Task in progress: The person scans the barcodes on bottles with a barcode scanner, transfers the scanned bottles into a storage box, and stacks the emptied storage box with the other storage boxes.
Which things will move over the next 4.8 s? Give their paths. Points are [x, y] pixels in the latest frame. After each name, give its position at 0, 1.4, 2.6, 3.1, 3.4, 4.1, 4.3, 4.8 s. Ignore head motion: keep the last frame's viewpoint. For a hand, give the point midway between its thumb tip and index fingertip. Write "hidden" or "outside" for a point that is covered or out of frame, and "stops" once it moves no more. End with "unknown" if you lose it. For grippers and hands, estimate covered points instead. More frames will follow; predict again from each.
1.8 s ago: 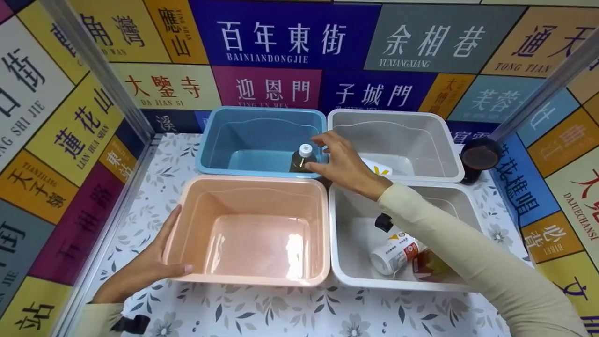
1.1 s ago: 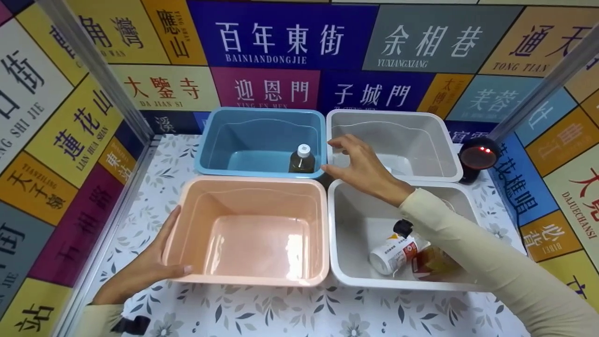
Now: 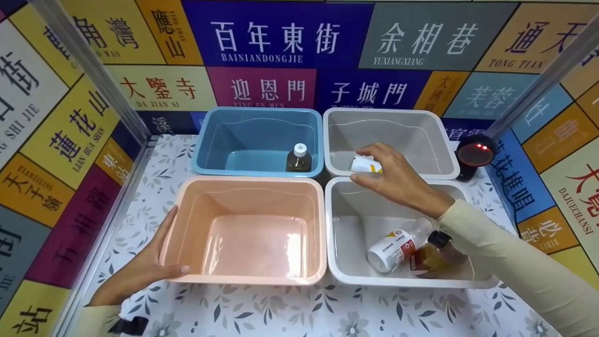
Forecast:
right hand: [360, 162] [386, 187] [411, 202] [419, 207] [421, 209] [426, 221] [429, 226] [434, 234]

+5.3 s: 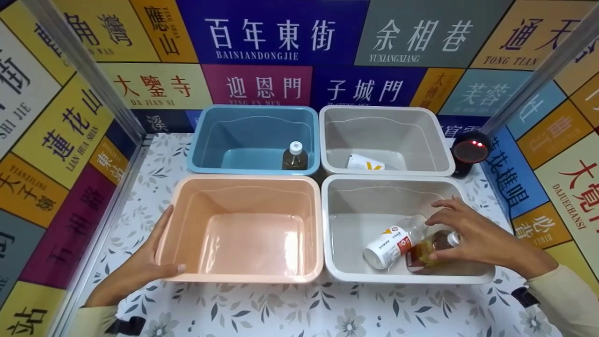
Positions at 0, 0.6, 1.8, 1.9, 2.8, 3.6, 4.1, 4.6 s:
tea bottle with red and gold label: [431, 250] [432, 249] [435, 237] [436, 235] [453, 204] [470, 191] [480, 187] [493, 182]
right hand: [434, 238] [437, 243] [448, 227] [449, 224] [478, 193] [496, 178] [506, 172] [521, 165]

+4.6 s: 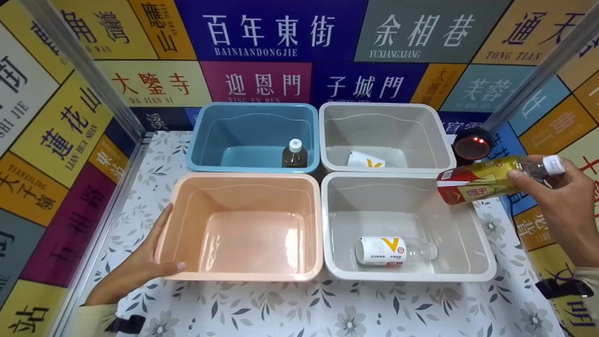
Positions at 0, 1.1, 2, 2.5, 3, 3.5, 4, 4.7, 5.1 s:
tea bottle with red and gold label: [494, 179] [515, 173] [520, 173] [519, 175] [515, 177] [513, 179] [512, 183] stops
right hand: [523, 162] [549, 155] [550, 156] [550, 157] [547, 159] [546, 162] [542, 164] [541, 171] [544, 172]

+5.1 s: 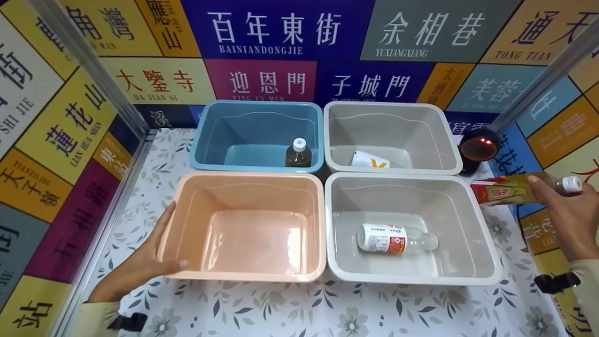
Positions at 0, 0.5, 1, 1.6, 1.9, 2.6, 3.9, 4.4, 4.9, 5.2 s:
tea bottle with red and gold label: [519, 189] [520, 189] [517, 187] [514, 185] [522, 182] [531, 178] [521, 160] [505, 153] [490, 149] [482, 146]
right hand: [553, 175] [553, 177] [550, 176] [546, 173] [556, 171] [564, 162] [560, 144] [538, 136] [520, 133] [512, 130]

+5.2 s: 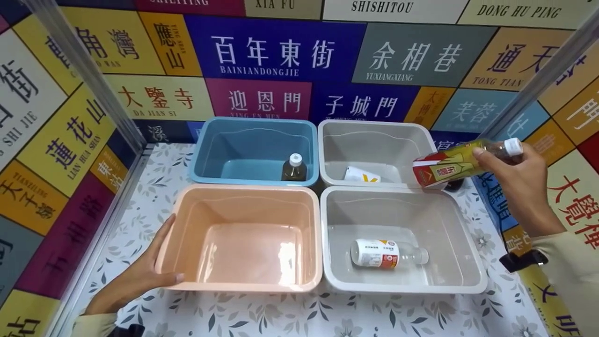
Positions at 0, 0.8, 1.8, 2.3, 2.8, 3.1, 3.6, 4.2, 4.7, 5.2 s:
tea bottle with red and gold label: [463, 162] [434, 156] [405, 146] [392, 136] [380, 135] [371, 134] [361, 135] [346, 137] [337, 138] [325, 139]
right hand: [489, 148] [457, 138] [427, 127] [414, 116] [399, 114] [391, 113] [379, 114] [363, 118] [354, 119] [343, 120]

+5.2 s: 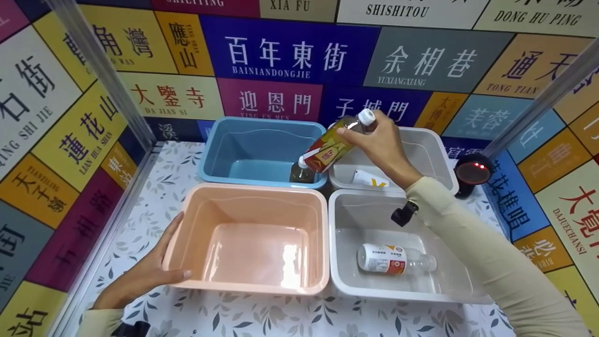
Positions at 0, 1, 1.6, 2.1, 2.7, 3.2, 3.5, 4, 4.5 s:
tea bottle with red and gold label: [336, 142] [310, 143] [297, 153] [295, 159] [295, 163] [292, 164] [290, 164] [288, 163] [280, 161]
right hand: [354, 123] [328, 124] [311, 137] [308, 143] [305, 148] [301, 150] [298, 150] [294, 151] [289, 153]

